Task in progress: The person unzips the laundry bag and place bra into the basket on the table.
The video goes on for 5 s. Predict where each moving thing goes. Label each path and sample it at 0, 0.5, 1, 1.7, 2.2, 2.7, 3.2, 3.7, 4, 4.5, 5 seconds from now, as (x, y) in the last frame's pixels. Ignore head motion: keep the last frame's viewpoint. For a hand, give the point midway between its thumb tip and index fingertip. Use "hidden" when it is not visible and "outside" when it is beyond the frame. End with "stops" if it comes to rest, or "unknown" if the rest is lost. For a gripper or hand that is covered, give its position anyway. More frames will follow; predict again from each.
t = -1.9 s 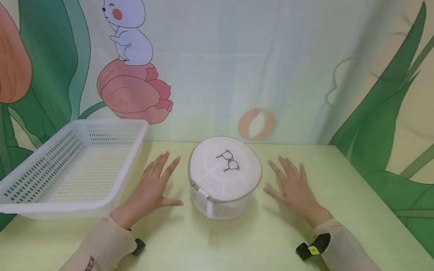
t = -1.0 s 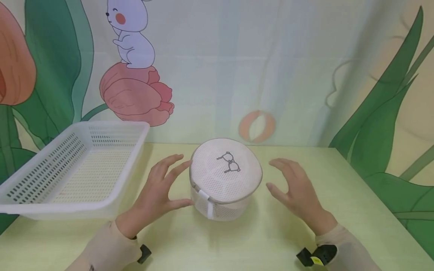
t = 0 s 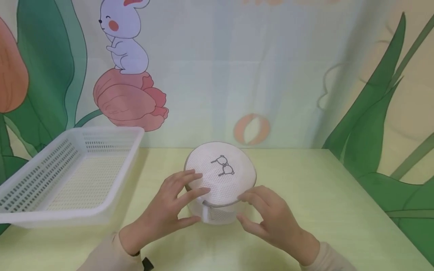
left hand: (205, 200) (210, 197) (209, 190) (217, 186) (217, 187) (217, 189) (217, 189) (216, 191) (212, 190) stops
right hand: (238, 200) (227, 213) (222, 212) (224, 200) (226, 199) (225, 197) (225, 200) (226, 201) (225, 201) (227, 201) (228, 199)

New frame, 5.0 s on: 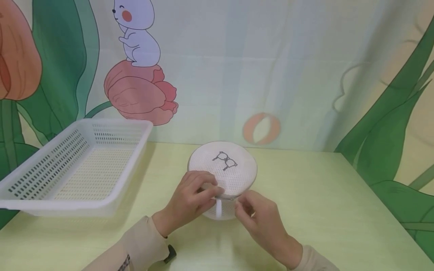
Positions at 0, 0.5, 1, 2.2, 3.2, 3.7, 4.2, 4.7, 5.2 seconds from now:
left hand: (217, 189) (216, 188) (213, 185) (207, 178) (202, 174) (199, 171) (200, 170) (209, 177) (219, 184)
right hand: (237, 201) (240, 199) (240, 198) (246, 193) (249, 190) (251, 188) (250, 188) stops

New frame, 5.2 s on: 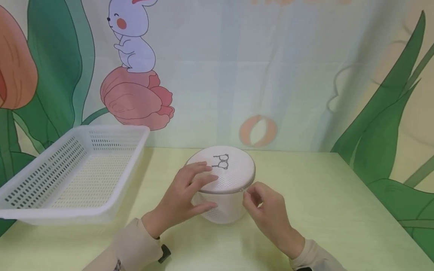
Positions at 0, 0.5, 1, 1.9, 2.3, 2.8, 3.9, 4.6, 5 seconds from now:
left hand: (216, 187) (223, 191) (226, 192) (222, 190) (220, 190) unknown
right hand: (246, 192) (243, 194) (240, 197) (233, 200) (232, 200) (234, 198) (238, 196) (242, 192) (245, 190)

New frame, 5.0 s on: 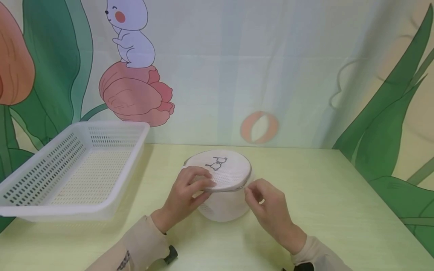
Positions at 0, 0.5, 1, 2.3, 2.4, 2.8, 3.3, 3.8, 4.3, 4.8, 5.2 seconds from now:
left hand: (213, 184) (212, 183) (210, 182) (207, 179) (206, 178) (204, 175) (204, 173) (209, 178) (216, 182) (228, 184) (234, 183)
right hand: (246, 188) (247, 186) (249, 184) (255, 180) (254, 181) (251, 184) (249, 185) stops

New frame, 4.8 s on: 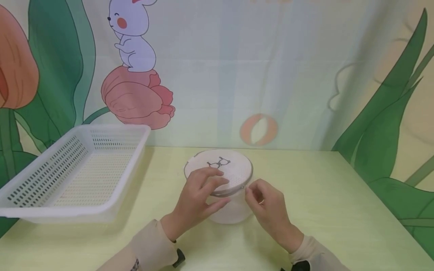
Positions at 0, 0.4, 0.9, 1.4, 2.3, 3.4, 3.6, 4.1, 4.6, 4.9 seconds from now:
left hand: (227, 186) (233, 185) (233, 185) (229, 184) (226, 184) (220, 183) (219, 183) (218, 181) (217, 180) (216, 178)

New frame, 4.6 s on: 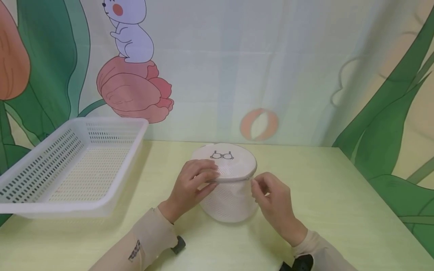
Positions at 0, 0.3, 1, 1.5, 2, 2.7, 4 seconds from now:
left hand: (218, 176) (216, 173) (213, 171) (212, 169) (211, 169) (209, 167) (230, 176)

